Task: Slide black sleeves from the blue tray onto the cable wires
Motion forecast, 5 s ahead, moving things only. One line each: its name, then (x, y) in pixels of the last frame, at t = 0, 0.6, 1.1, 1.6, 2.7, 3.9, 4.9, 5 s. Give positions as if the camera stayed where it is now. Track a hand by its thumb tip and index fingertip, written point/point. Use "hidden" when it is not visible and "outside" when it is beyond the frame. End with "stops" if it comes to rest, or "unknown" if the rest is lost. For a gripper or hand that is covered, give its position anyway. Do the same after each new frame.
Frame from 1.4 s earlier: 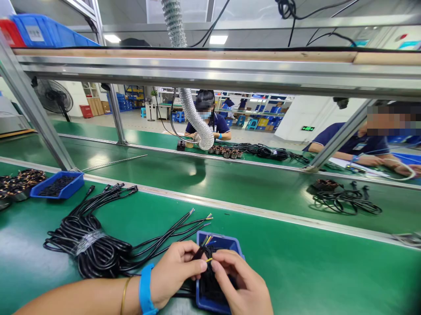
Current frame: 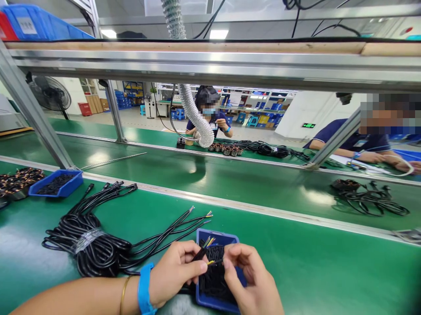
black cables with colored wire ends: (201, 253) (202, 254) (199, 252) (204, 260) (213, 253) stops
left hand: (214, 266)/(204, 266) (213, 267)/(205, 267) (210, 266)/(200, 257) (216, 274)/(206, 270) (227, 260)/(214, 258) (229, 265)/(216, 268) (223, 264)/(217, 267) (224, 265)/(218, 267)
right hand: (224, 259)/(226, 257) (222, 256)/(223, 256) (219, 263)/(213, 258) (229, 294)/(219, 297) (241, 256)/(234, 257) (243, 261)/(233, 260) (241, 262)/(230, 262) (238, 262)/(227, 261)

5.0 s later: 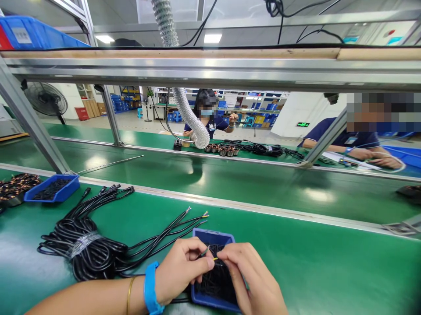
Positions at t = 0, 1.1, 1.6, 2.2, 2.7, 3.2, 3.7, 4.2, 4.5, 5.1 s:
black cables with colored wire ends: (205, 254) (205, 263) (206, 253) (208, 256) (209, 258) (210, 260) (208, 258) (209, 258) (209, 259) (211, 265)
left hand: (216, 262)/(211, 265) (215, 271)/(206, 268) (210, 249)/(205, 258) (213, 254)/(206, 262) (213, 257)/(207, 262) (216, 258)/(207, 262) (212, 261)/(202, 263) (210, 262)/(203, 263) (210, 262)/(203, 264) (212, 266)/(210, 267)

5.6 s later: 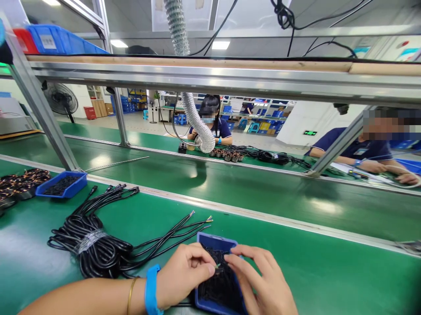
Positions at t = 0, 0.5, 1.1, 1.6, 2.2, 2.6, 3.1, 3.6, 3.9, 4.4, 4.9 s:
black cables with colored wire ends: (178, 232) (178, 232) (178, 232) (185, 233) (215, 265) (217, 243) (211, 242) (210, 244) (209, 244) (209, 246) (209, 247)
left hand: (218, 269)/(217, 275) (217, 272)/(216, 277) (203, 304)/(213, 277) (172, 250)/(172, 243) (232, 274)/(225, 276) (230, 253)/(220, 253) (228, 255)/(220, 255) (229, 258)/(221, 257) (228, 259)/(221, 257) (229, 263)/(218, 260) (228, 263)/(220, 261)
right hand: (238, 266)/(226, 259) (236, 269)/(221, 266) (217, 300)/(218, 312) (222, 277)/(221, 288) (212, 253)/(205, 251) (216, 255)/(209, 258) (237, 257)/(232, 262) (233, 260)/(229, 263) (239, 258)/(233, 254) (235, 260)/(228, 256) (235, 262)/(220, 251)

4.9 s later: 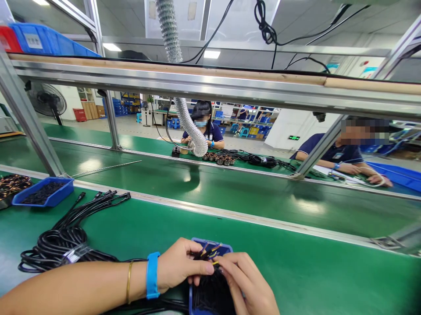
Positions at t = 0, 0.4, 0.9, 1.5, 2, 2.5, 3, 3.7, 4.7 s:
black cables with colored wire ends: (203, 255) (204, 257) (204, 257) (203, 258) (199, 255) (197, 241) (199, 247) (202, 251) (204, 258)
left hand: (221, 271)/(213, 269) (222, 272)/(211, 272) (224, 274)/(212, 273) (220, 277)/(209, 274) (211, 279)/(203, 260) (210, 246)/(208, 253) (217, 259)/(208, 259) (219, 260)/(211, 264) (218, 272)/(208, 272)
right hand: (228, 270)/(214, 259) (233, 269)/(224, 250) (233, 272)/(222, 258) (231, 273)/(219, 258) (216, 270)/(213, 264) unknown

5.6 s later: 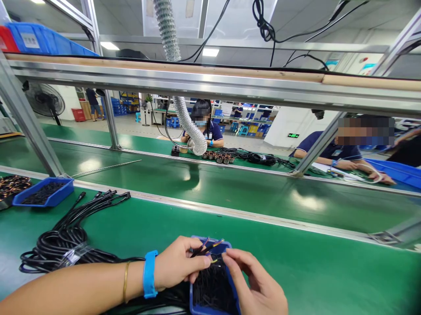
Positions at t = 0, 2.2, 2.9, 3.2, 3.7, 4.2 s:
black cables with colored wire ends: (201, 251) (192, 241) (201, 248) (202, 250) stops
left hand: (217, 262)/(209, 266) (204, 255)/(202, 252) (211, 269)/(203, 260) (211, 271)/(202, 261) (212, 269)/(202, 260) (208, 269)/(201, 261)
right hand: (227, 260)/(225, 255) (198, 270)/(203, 266) (218, 261)/(214, 253) (222, 262)/(219, 256) (213, 264)/(210, 258) (224, 256)/(219, 252)

